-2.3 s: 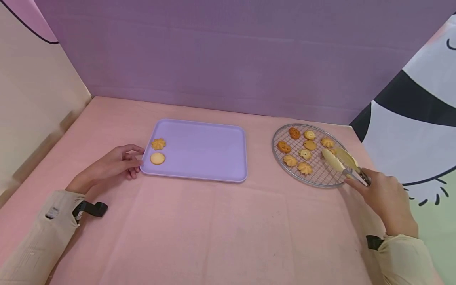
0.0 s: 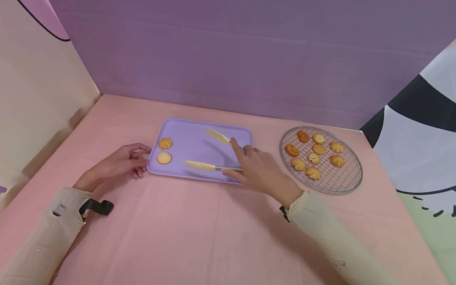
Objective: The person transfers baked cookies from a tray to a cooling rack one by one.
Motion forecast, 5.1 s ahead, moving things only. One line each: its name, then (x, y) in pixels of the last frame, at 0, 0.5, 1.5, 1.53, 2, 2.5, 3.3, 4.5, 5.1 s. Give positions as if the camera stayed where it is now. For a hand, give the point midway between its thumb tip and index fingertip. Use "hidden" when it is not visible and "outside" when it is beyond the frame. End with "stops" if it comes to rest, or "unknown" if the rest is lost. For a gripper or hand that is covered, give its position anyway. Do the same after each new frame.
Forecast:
metal tongs with cream tips: (222, 155) (202, 148) (181, 148) (181, 148) (184, 148) (198, 147) (235, 153) (310, 168) (341, 177)
golden swirl cookie: (165, 143) (165, 143) (166, 141) (167, 141) (167, 141) (179, 137) (212, 139) (290, 149) (320, 156)
right hand: (236, 156) (220, 153) (200, 152) (200, 152) (202, 152) (216, 152) (252, 163) (325, 181) (353, 189)

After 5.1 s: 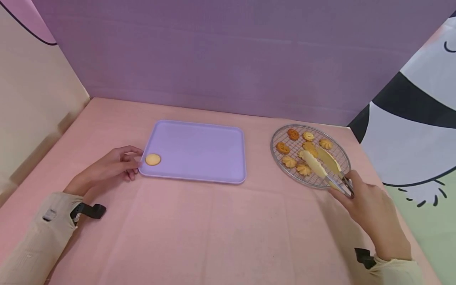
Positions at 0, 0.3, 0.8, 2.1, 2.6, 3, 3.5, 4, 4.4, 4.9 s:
metal tongs with cream tips: (330, 173) (336, 176) (338, 182) (335, 172) (293, 172) (248, 168) (202, 161) (186, 160) (176, 160) (177, 158)
golden swirl cookie: (309, 153) (318, 161) (321, 167) stops
right hand: (342, 184) (347, 189) (348, 193) (346, 185) (306, 179) (265, 169) (220, 164) (202, 163) (193, 162) (195, 161)

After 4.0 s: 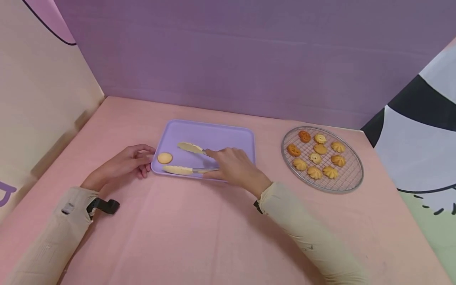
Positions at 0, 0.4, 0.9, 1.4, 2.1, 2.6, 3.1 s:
metal tongs with cream tips: (197, 161) (188, 160) (189, 159) (206, 156) (231, 152) (254, 154) (285, 153)
pale smooth round cookie: (165, 158) (165, 158) (167, 155) (185, 150) (207, 142) (229, 143) (259, 141)
right hand: (213, 164) (204, 163) (206, 162) (223, 159) (247, 156) (269, 159) (299, 160)

